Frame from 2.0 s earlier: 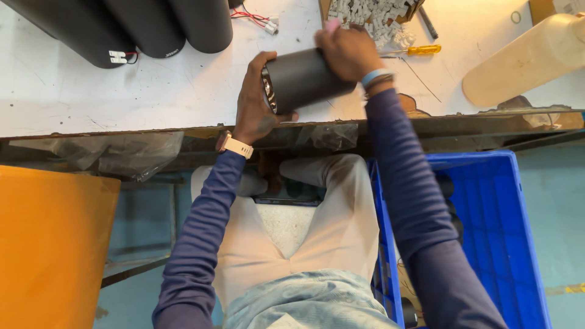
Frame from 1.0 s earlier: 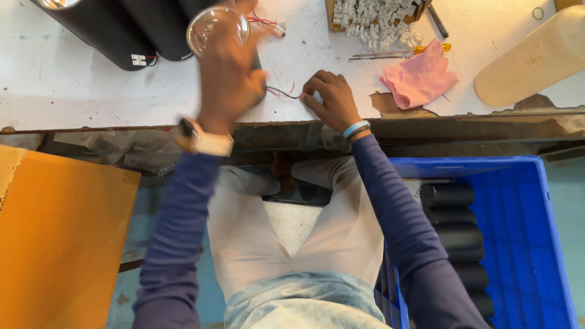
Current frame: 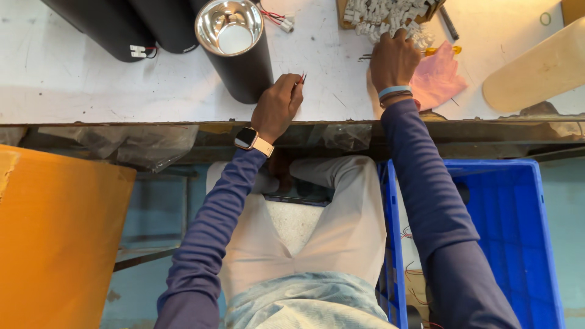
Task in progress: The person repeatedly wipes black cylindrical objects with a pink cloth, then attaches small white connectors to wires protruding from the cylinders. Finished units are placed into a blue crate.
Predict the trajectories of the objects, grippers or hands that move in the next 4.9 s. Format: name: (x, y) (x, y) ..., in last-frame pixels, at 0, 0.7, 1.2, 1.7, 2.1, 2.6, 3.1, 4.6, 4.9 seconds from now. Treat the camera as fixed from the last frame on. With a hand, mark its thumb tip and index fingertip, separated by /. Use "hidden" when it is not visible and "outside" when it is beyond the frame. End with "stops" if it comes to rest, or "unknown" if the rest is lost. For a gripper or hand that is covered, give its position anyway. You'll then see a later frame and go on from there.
black cylindrical lamp with wires: (238, 53) (238, 53) (238, 53) (238, 53) (238, 53) (238, 53) (238, 53) outside (222, 10)
small white wire connector: hidden (312, 78) (318, 82) (312, 86) (313, 84) (315, 89) (313, 90) hidden (237, 65)
left hand: (302, 87)/(298, 83) (301, 88)/(297, 80) (298, 85)/(299, 86) (298, 88)/(300, 87) (300, 89)/(302, 88) (302, 94)/(302, 92) (307, 96)/(304, 97) (259, 20)/(247, 47) (322, 65)/(313, 67)
right hand: (380, 45)/(385, 46) (311, 83)/(310, 71) (313, 89)/(310, 82) (306, 91)/(305, 83) (313, 85)/(312, 78) (311, 91)/(309, 89) (309, 94)/(309, 90) (329, 84)/(326, 83) (332, 82)/(331, 80)

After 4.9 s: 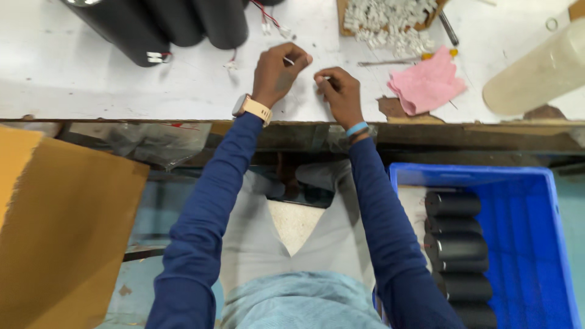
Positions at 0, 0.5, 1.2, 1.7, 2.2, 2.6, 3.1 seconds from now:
black cylindrical lamp with wires: (456, 249) (456, 249) (456, 249) (456, 249) (456, 249) (456, 249) (493, 257)
pink cloth: (427, 84) (426, 78) (393, 125) (375, 163) (373, 174) (479, 243) (486, 269)
left hand: (307, 60)/(301, 63) (318, 79)/(315, 78) (379, 128)/(383, 121) (345, 145)/(360, 144) (376, 162)/(381, 144) (354, 166)/(358, 159) (330, 180)/(331, 175)
right hand: (317, 76)/(316, 75) (440, 80)/(468, 84) (403, 128)/(420, 108) (399, 160)/(401, 161) (442, 158)/(412, 149) (500, 239)/(501, 245) (461, 234)/(490, 270)

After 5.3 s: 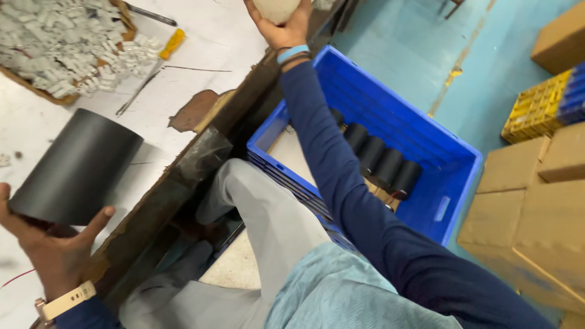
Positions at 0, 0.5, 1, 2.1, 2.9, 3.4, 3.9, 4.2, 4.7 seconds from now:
black cylindrical lamp with wires: (77, 168) (87, 165) (67, 182) (57, 199) (52, 192) (47, 199) (52, 200) (70, 194) (56, 197)
pink cloth: hidden hidden hidden (69, 119) (35, 196) (76, 130) (80, 134) (51, 191) (73, 146)
left hand: (117, 210)/(11, 188) (128, 206)/(33, 186) (121, 210)/outside (118, 213)/outside (87, 213)/outside (116, 217)/outside (120, 217)/outside (96, 210)/outside (97, 217)/outside

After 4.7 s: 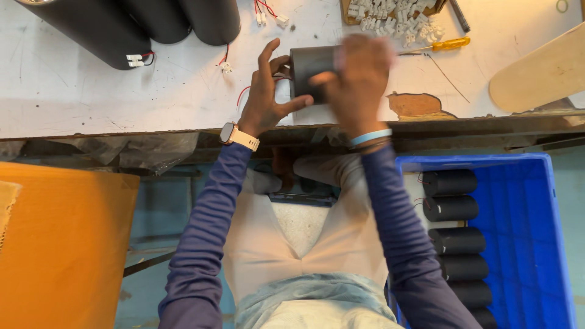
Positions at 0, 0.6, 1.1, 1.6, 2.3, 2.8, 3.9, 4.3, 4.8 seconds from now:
black cylindrical lamp with wires: (336, 74) (339, 72) (340, 76) (338, 78) (337, 72) (334, 75) (331, 76) (331, 72) (322, 76)
pink cloth: (361, 53) (375, 45) (374, 49) (370, 53) (368, 46) (360, 49) (329, 54) (317, 59) (354, 57)
left hand: (310, 104)/(278, 40) (319, 110)/(289, 39) (314, 119)/(283, 43) (310, 115)/(290, 44) (314, 116)/(269, 35) (308, 114)/(281, 44) (306, 112)/(291, 65) (306, 102)/(274, 43) (310, 107)/(272, 34)
right hand: (315, 75)/(341, 43) (329, 62)/(351, 33) (346, 62)/(356, 37) (334, 63)/(349, 40) (339, 50)/(356, 30) (329, 54)/(338, 43) (298, 67)/(317, 48) (275, 83)/(293, 50) (302, 73)/(326, 43)

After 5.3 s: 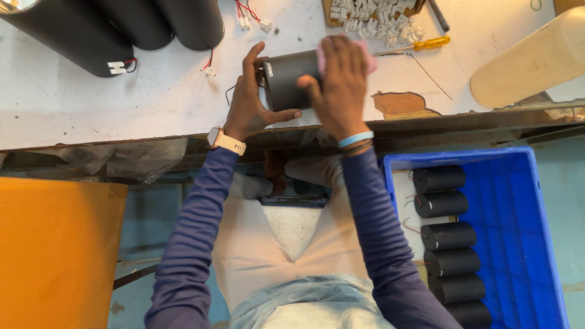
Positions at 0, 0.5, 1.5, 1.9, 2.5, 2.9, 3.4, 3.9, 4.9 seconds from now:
black cylindrical lamp with wires: (310, 79) (314, 78) (319, 75) (310, 78) (318, 71) (322, 71) (317, 67) (321, 72) (312, 77)
pink cloth: (349, 58) (349, 48) (316, 60) (338, 49) (330, 50) (297, 63) (323, 63) (297, 66) (334, 58)
left hand: (300, 115)/(260, 44) (301, 123)/(267, 51) (294, 112)/(260, 52) (296, 118)/(258, 51) (292, 112)/(262, 53) (291, 107)/(275, 71) (294, 109)/(270, 54) (286, 99)/(272, 60) (286, 114)/(267, 64)
right hand: (293, 80)/(318, 43) (314, 64)/(330, 37) (261, 96)/(288, 49) (288, 75)/(310, 37) (283, 79)/(299, 44) (253, 97)/(272, 59) (287, 96)/(299, 48) (261, 104)/(276, 53) (285, 85)/(307, 46)

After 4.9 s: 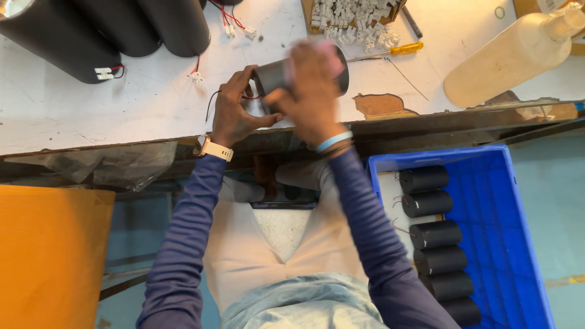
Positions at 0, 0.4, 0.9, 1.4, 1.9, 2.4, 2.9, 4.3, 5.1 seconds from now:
black cylindrical lamp with wires: (302, 80) (306, 75) (305, 83) (306, 90) (314, 92) (280, 86) (251, 56) (246, 47) (246, 47)
pink cloth: (322, 62) (343, 37) (321, 51) (395, 71) (424, 79) stops
left hand: (277, 117)/(257, 69) (279, 113)/(248, 57) (277, 121)/(254, 70) (276, 136)/(252, 82) (325, 122)/(332, 53) (295, 113)/(268, 49) (285, 81)/(216, 40) (281, 93)/(281, 89) (280, 97)/(277, 98)
right hand: (275, 89)/(296, 51) (297, 50)/(307, 38) (274, 84)/(290, 51) (415, 58)/(424, 50) (379, 55)/(386, 49) (378, 54)/(384, 44) (371, 53)/(381, 46) (301, 86)/(297, 84) (295, 94)/(293, 89)

